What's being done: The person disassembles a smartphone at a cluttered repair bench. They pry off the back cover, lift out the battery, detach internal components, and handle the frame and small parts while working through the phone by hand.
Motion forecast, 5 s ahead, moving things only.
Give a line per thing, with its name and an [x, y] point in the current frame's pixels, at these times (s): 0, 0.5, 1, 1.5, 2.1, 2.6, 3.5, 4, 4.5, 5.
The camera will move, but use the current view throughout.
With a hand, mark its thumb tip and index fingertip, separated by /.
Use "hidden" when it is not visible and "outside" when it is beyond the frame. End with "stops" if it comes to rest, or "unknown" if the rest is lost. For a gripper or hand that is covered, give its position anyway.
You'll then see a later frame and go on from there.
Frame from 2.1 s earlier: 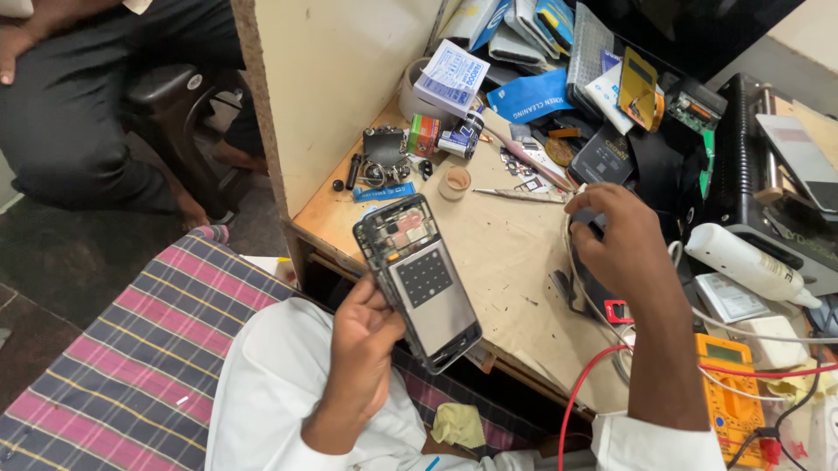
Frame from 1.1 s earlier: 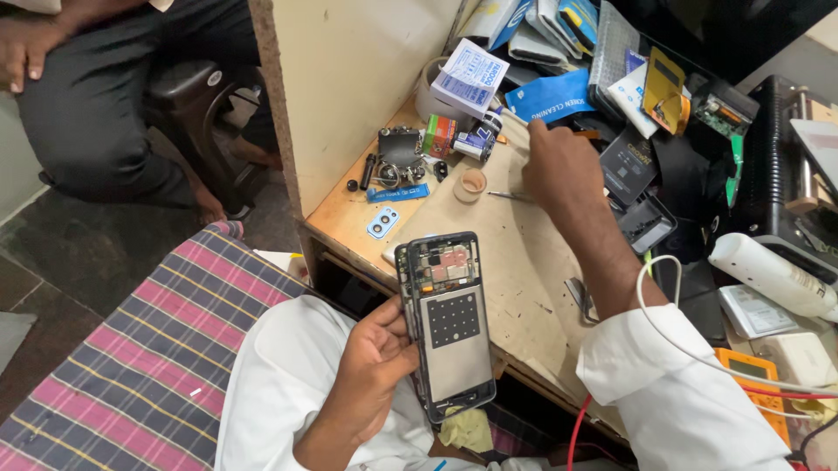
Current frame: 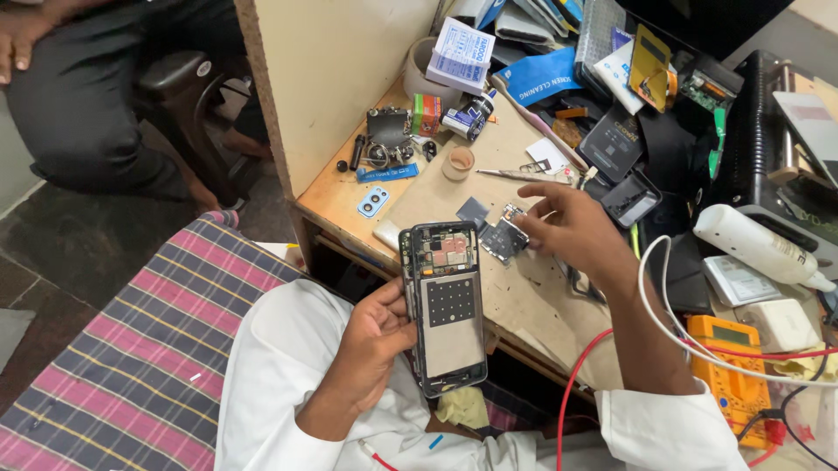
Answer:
opened smartphone body with white battery: [441, 307] [452, 314] [462, 316] [462, 309] [437, 292] [424, 279] [459, 307] [459, 320] stops
black phone frame with silver plate: [446, 310] [458, 316] [470, 318] [471, 311] [568, 213] [578, 219] [571, 223] stops
left hand: [429, 324]/[437, 278] [434, 339]/[445, 283] [449, 340]/[460, 287] [455, 327]/[461, 284] [433, 309]/[431, 270] [425, 296]/[427, 246] [454, 318]/[460, 281] [455, 326]/[468, 290] stops
right hand: [522, 224]/[520, 197] [480, 320]/[464, 285] [485, 317]/[480, 290] [476, 310]/[494, 235] [539, 251]/[588, 186] [491, 251]/[522, 228] [453, 251]/[451, 230] [455, 254]/[459, 250] [493, 207]/[503, 200] [462, 258]/[460, 251]

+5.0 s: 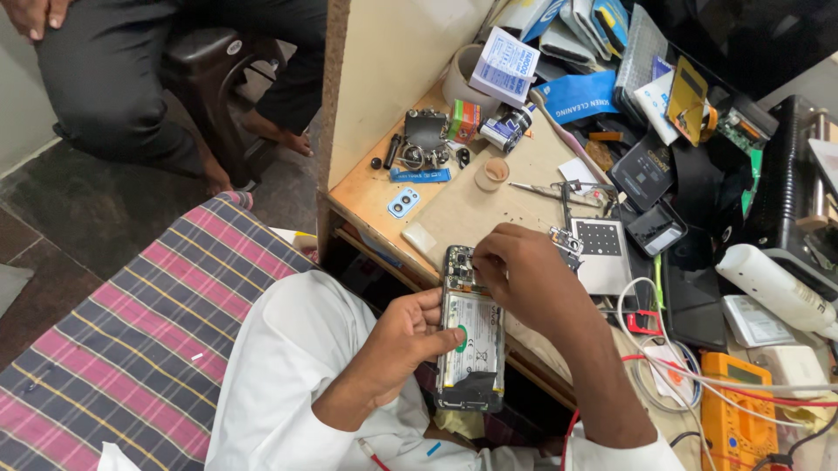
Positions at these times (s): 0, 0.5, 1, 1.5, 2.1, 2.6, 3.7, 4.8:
black motherboard cover plate: [566, 246] [566, 246] [566, 246] [566, 246] [566, 246] [566, 246] [499, 282] [477, 278]
right hand: [481, 268]/[480, 261] [510, 227]/[510, 221] [491, 267]/[484, 255] [516, 218]/[523, 212] [475, 271]/[460, 260] [509, 216]/[512, 209] [521, 313]/[492, 237] [488, 306]/[480, 262]

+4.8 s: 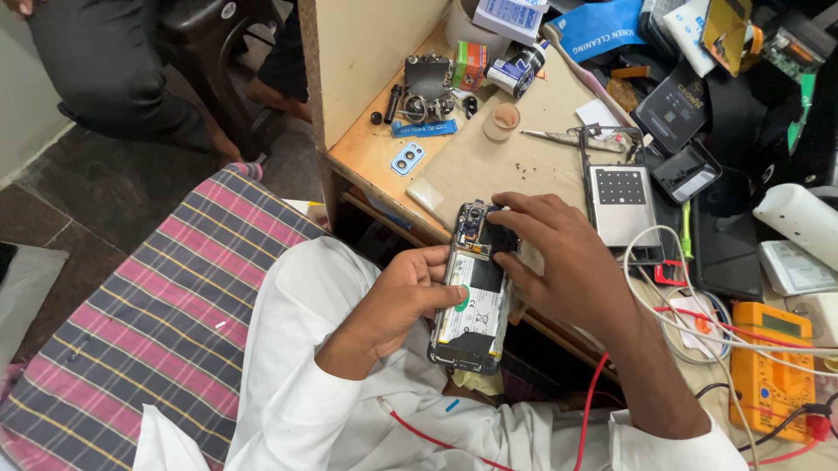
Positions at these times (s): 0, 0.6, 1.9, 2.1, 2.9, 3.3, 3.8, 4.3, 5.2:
opened smartphone body with white battery: [475, 288] [477, 288] [483, 308] [494, 317] [529, 377] [517, 379] [499, 364] [489, 294] [490, 266]
black phone frame with silver plate: [619, 196] [619, 196] [619, 196] [619, 196] [619, 196] [619, 196] [619, 196] [612, 192] [500, 281]
black motherboard cover plate: [490, 235] [490, 238] [498, 258] [511, 276] [542, 340] [537, 334] [513, 312] [478, 236] [483, 226]
left hand: [466, 295]/[484, 262] [467, 295]/[485, 260] [468, 270]/[481, 275] [478, 292]/[490, 292] [519, 356]/[516, 357] [507, 345]/[527, 350] [485, 322]/[504, 329] [459, 252]/[483, 258] [453, 249]/[486, 253]
right hand: [501, 263]/[491, 218] [517, 238]/[494, 203] [526, 271]/[519, 248] [537, 285]/[537, 263] [548, 330]/[561, 322] [550, 320]/[559, 318] [510, 293]/[517, 296] [577, 216]/[633, 181] [473, 332]/[512, 259]

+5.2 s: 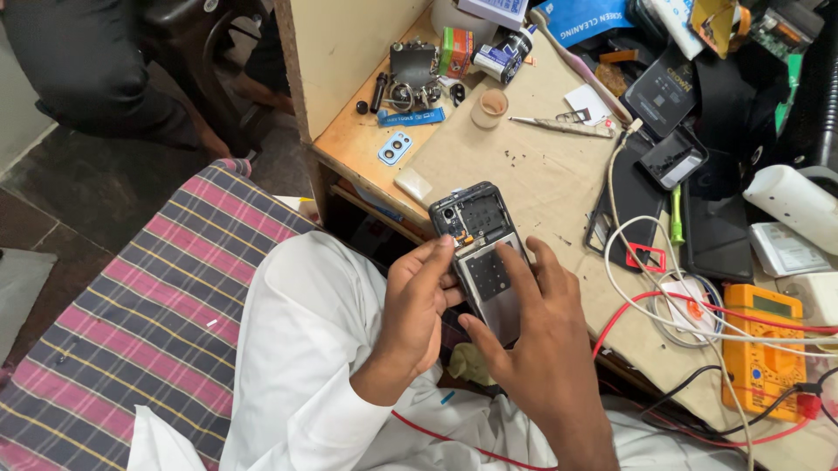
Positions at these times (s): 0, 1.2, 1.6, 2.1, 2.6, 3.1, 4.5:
opened smartphone body with white battery: [482, 255] [481, 253] [482, 256] [478, 253] [477, 248] [472, 246] [465, 243]
left hand: [444, 239]/[478, 242] [473, 267]/[489, 252] [474, 273]/[486, 256] [484, 282]/[489, 257] [487, 286]/[493, 262] [485, 290]/[493, 264] [473, 277]/[493, 258]
right hand: [465, 322]/[504, 248] [472, 329]/[488, 243] [470, 330]/[486, 247] [472, 336]/[485, 246] [486, 334]/[496, 247] [488, 335]/[492, 255] [500, 319]/[502, 245]

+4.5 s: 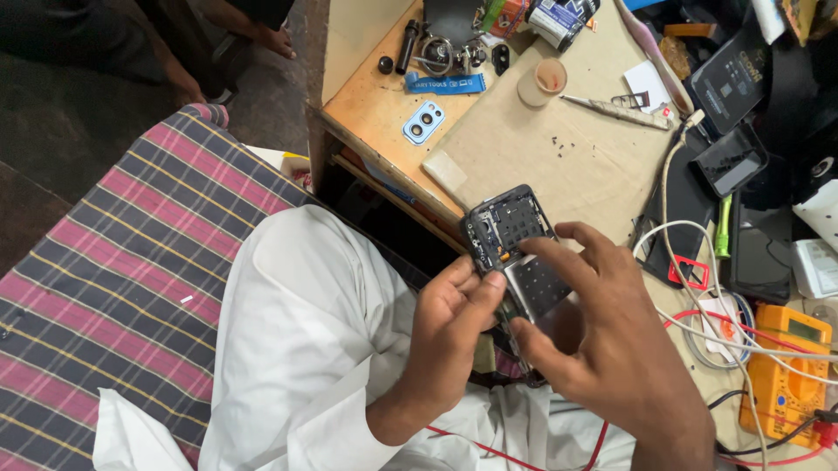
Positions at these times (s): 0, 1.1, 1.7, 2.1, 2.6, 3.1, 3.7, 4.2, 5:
opened smartphone body with white battery: [517, 262] [562, 204] [555, 192] stops
black phone frame with silver plate: [530, 277] [670, 247] [647, 250] [676, 267] [669, 268] [654, 270] [657, 272] [658, 276] [660, 281]
black motherboard cover plate: [508, 222] [539, 146] stops
left hand: [497, 280]/[517, 257] [552, 198]/[510, 138] [576, 227]/[552, 182] [683, 293]/[673, 237] [703, 299]/[695, 262] [661, 265]/[679, 227] [678, 293]/[664, 256] [677, 304]/[661, 279] [696, 321]/[660, 284]
right hand: [523, 328]/[532, 245] [725, 273]/[681, 201] [747, 287]/[663, 233] [759, 327]/[681, 241] [742, 332]/[677, 249] [726, 337]/[661, 247] [698, 351]/[670, 236] [699, 353]/[665, 242] [710, 364]/[655, 257]

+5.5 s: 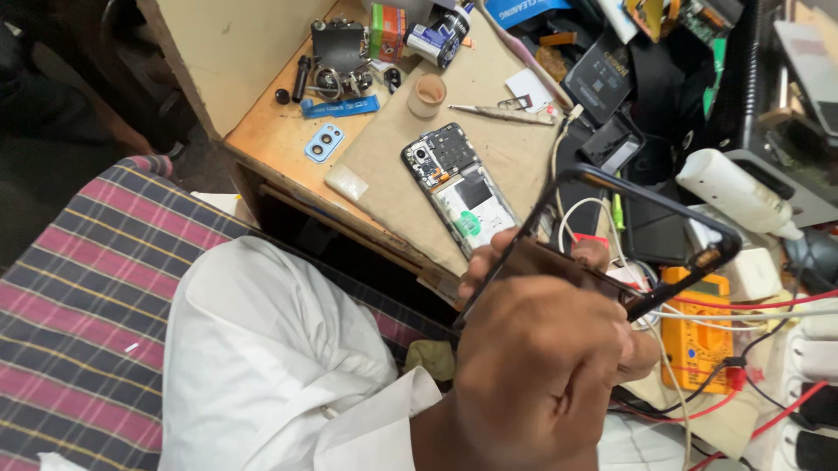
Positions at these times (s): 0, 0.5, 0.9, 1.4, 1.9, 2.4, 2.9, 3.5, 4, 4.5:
black phone frame with silver plate: [583, 268] [599, 282] [582, 265] [543, 233] [485, 230] [452, 252] [448, 228] [441, 218] [432, 231] [471, 214]
left hand: [626, 322]/[617, 327] [655, 340]/[636, 360] [609, 330]/[590, 311] [502, 272]/[486, 226] [425, 210]/[516, 137] [422, 174]/[457, 147] [431, 192]/[451, 139] [429, 203]/[444, 147] [424, 223]/[451, 160] [440, 214]/[484, 125]
right hand: [615, 354]/[546, 263] [608, 378]/[542, 279] [612, 353]/[552, 249] [520, 307]/[576, 210] [474, 277]/[487, 193] [475, 246]/[472, 215] [443, 250]/[436, 206] [450, 245]/[447, 211] [448, 257]/[446, 218] [480, 265]/[459, 226]

